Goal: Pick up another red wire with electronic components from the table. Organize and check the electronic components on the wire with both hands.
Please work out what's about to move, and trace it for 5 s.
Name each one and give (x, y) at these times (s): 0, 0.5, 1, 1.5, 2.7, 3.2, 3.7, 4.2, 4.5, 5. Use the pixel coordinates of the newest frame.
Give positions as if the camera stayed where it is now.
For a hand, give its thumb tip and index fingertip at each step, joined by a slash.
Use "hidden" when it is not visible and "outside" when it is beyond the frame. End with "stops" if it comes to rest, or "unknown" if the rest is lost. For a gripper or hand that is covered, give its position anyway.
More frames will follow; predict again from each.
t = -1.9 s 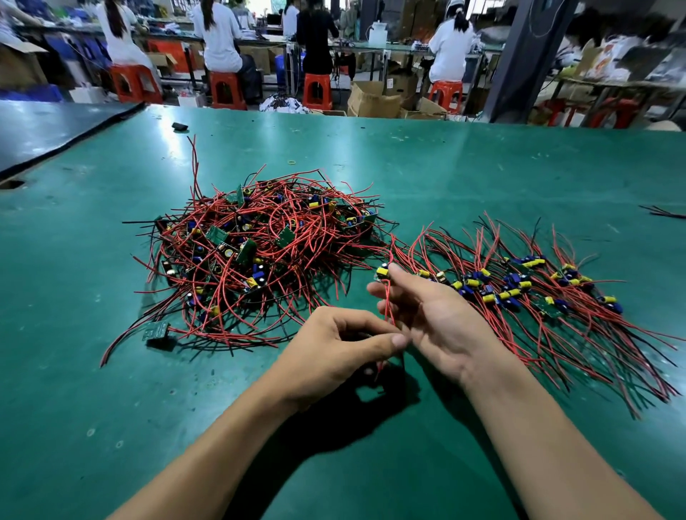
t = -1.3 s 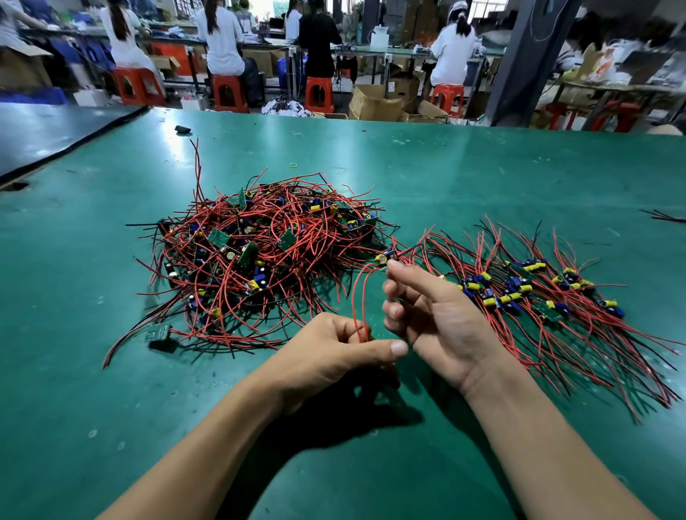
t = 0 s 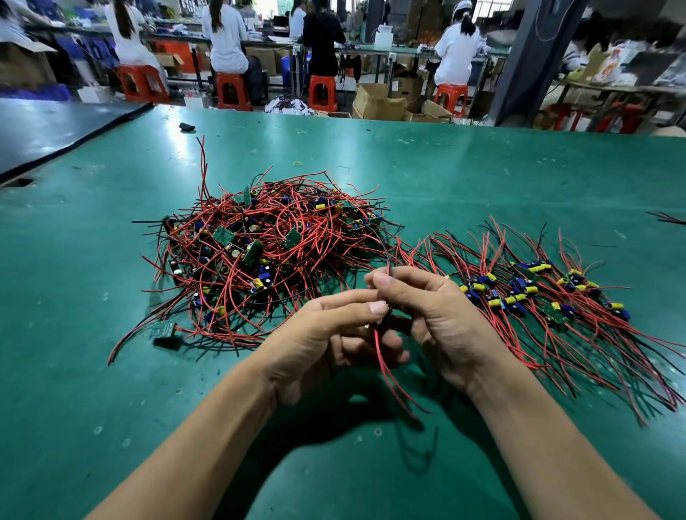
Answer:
small circuit board with red and black wires: (376, 324) (364, 333) (362, 334) (352, 331) (351, 331) (357, 333) (352, 323) (341, 294) (385, 264) (373, 311)
left hand: (389, 312)/(399, 306) (371, 316)/(388, 324) (380, 318)/(389, 334) (366, 312)/(376, 330) (363, 309)/(376, 324) (373, 315)/(382, 331) (364, 299)/(376, 313) (349, 262)/(347, 269) (361, 298)/(370, 273) (372, 293)/(387, 302)
right hand: (374, 282)/(369, 284) (364, 302)/(361, 301) (400, 267)/(413, 276) (432, 255)/(446, 261) (359, 295)/(360, 295) (433, 255)/(437, 264) (437, 242)/(420, 254) (355, 298)/(348, 314) (396, 259)/(387, 283) (378, 280)/(380, 289)

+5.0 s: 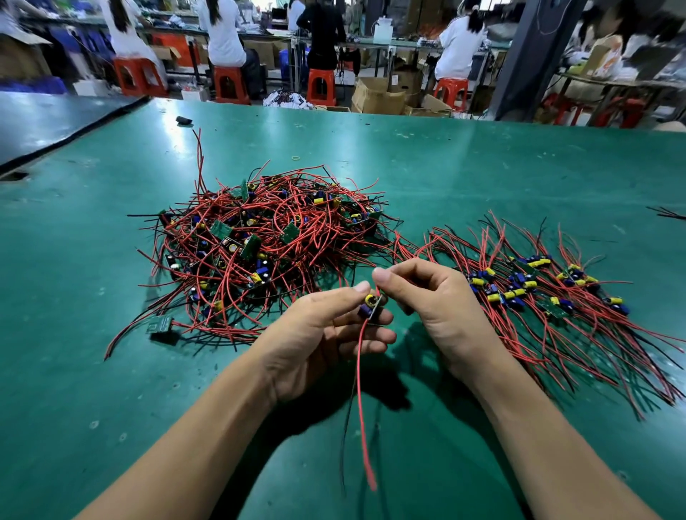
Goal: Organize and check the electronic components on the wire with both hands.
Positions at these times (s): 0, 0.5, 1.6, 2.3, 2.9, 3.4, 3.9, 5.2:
small circuit board with red and black wires: (371, 306) (356, 310) (367, 329) (367, 341) (358, 343) (355, 328) (348, 321) (354, 329)
left hand: (370, 287)/(385, 297) (368, 295)/(364, 291) (369, 314)/(385, 320) (385, 326)/(399, 333) (372, 331)/(384, 342) (374, 310)/(380, 319) (363, 300)/(375, 309) (363, 310)/(369, 321)
right hand: (376, 274)/(378, 283) (371, 267)/(359, 297) (362, 301)/(351, 300) (422, 250)/(428, 258) (437, 248)/(445, 250) (391, 269)/(381, 276) (359, 284)/(361, 288) (431, 256)/(428, 255)

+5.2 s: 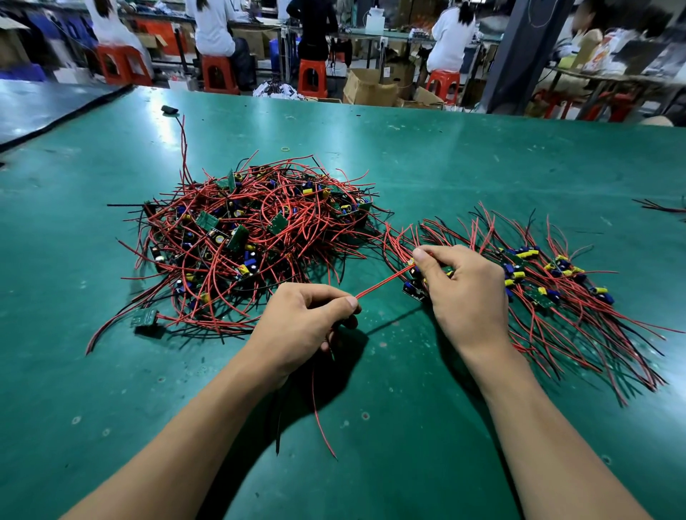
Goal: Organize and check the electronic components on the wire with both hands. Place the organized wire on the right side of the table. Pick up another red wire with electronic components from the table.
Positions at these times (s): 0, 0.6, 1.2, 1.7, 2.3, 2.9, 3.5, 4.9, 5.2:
small circuit board with red and black wires: (343, 321) (338, 310) (366, 279) (445, 273) hidden hidden hidden hidden hidden
small circuit board with red and black wires: hidden hidden hidden (358, 208) (358, 208) (347, 206) (329, 271) (344, 327) (342, 332)
left hand: (352, 302)/(359, 313) (348, 280)/(358, 302) (316, 244)/(366, 258) (322, 254)/(362, 273) (342, 290)/(354, 292) (335, 289)/(344, 296) (331, 269)/(350, 293) (362, 307)/(370, 320) (362, 305)/(369, 320)
right hand: (421, 247)/(418, 246) (426, 232)/(411, 253) (350, 280)/(372, 266) (430, 265)/(445, 246) (358, 264)/(355, 253) (348, 213)/(349, 204) (330, 263)/(336, 269) (352, 283)/(360, 287) (386, 252)/(387, 259)

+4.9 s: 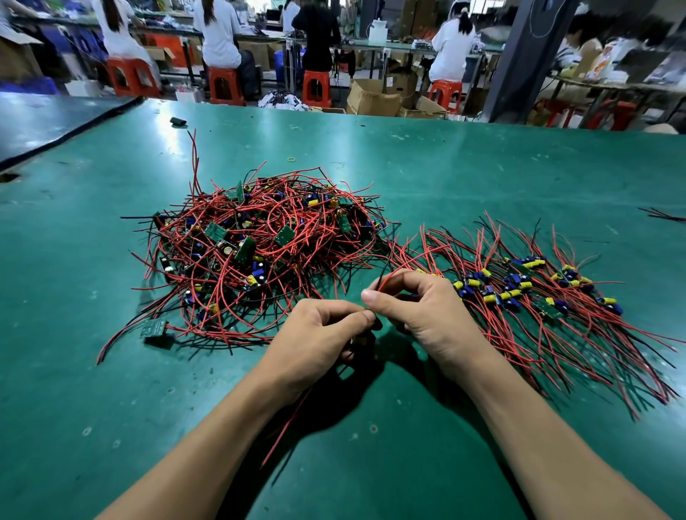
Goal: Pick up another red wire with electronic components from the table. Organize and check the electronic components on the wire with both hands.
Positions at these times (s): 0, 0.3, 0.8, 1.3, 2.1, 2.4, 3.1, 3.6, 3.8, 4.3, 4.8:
small circuit board with red and black wires: (354, 339) (351, 344) (348, 343) (356, 339) (348, 340) (346, 335) (344, 337) (348, 324) (354, 288) (359, 273) (368, 323)
left hand: (371, 318)/(379, 331) (371, 316)/(377, 331) (366, 317)/(376, 330) (369, 316)/(378, 331) (360, 310)/(366, 329) (355, 306)/(361, 326) (359, 310)/(365, 327) (356, 293)/(367, 305) (344, 275)/(357, 271) (349, 297)/(357, 270) (381, 311)/(376, 315)
right hand: (361, 294)/(369, 298) (394, 263)/(395, 270) (407, 259)/(398, 263) (382, 287)/(385, 293) (415, 257)/(430, 262) (429, 251)/(436, 265) (434, 247)/(440, 264) (435, 238)/(426, 258) (389, 268)/(388, 286) (371, 285)/(365, 303) (381, 296)/(378, 320)

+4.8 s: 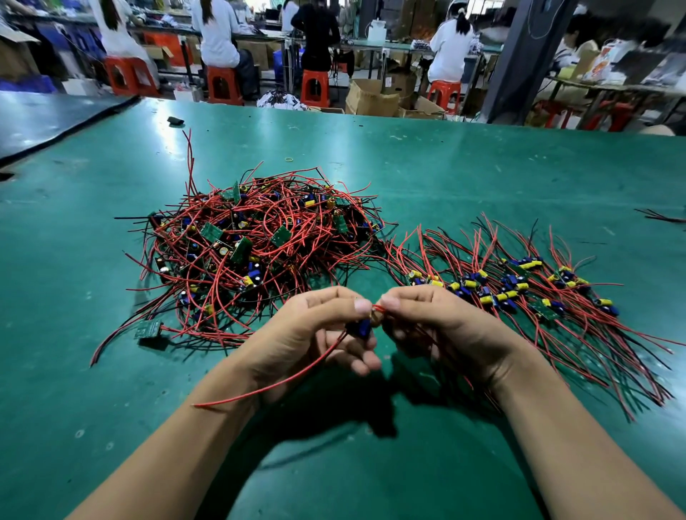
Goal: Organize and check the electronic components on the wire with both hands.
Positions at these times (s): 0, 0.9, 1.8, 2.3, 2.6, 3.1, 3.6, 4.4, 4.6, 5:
small circuit board with red and black wires: (362, 324) (362, 335) (352, 341) (348, 333) (350, 333) (361, 346) (362, 327) (387, 286) (425, 278) (429, 283)
left hand: (376, 312)/(371, 315) (370, 310)/(379, 322) (370, 326)/(379, 333) (360, 314)/(367, 320) (359, 311)/(368, 317) (379, 325)/(382, 332) (359, 287)/(378, 308) (339, 267)/(366, 277) (338, 289)/(335, 279) (323, 313)/(330, 309)
right hand: (376, 297)/(374, 321) (360, 293)/(357, 308) (432, 242)/(424, 257) (419, 245)/(398, 263) (358, 291)/(355, 311) (432, 247)/(437, 262) (434, 229)/(398, 255) (373, 289)/(385, 283) (413, 270)/(419, 267) (364, 298)/(363, 297)

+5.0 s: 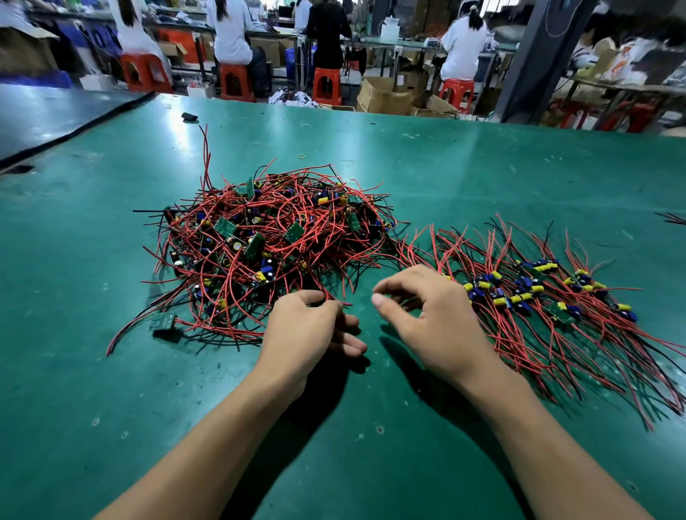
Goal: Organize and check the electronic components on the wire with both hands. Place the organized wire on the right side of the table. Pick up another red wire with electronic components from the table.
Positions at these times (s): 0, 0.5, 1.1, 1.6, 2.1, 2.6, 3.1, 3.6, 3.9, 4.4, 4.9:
small circuit board with red and black wires: (376, 226) (376, 226) (377, 227) (363, 265) (365, 318) (361, 335) (377, 348) (363, 347) (362, 339) (363, 328) (370, 293)
left hand: (335, 310)/(342, 306) (356, 307)/(354, 317) (354, 297)/(348, 316) (348, 268)/(371, 294) (362, 304)/(376, 306) (373, 310)/(375, 334) (390, 330)/(396, 341) (384, 331)/(392, 340) (380, 326)/(383, 336) (379, 304)/(384, 314) (365, 272)/(363, 277)
right hand: (376, 296)/(375, 295) (379, 299)/(377, 285) (375, 235)/(378, 228) (361, 267)/(360, 258) (374, 298)/(372, 284) (367, 302)/(369, 308) (427, 262)/(440, 264) (439, 254)/(455, 266) (444, 256)/(453, 269) (441, 251)/(441, 257) (358, 332)/(380, 313)

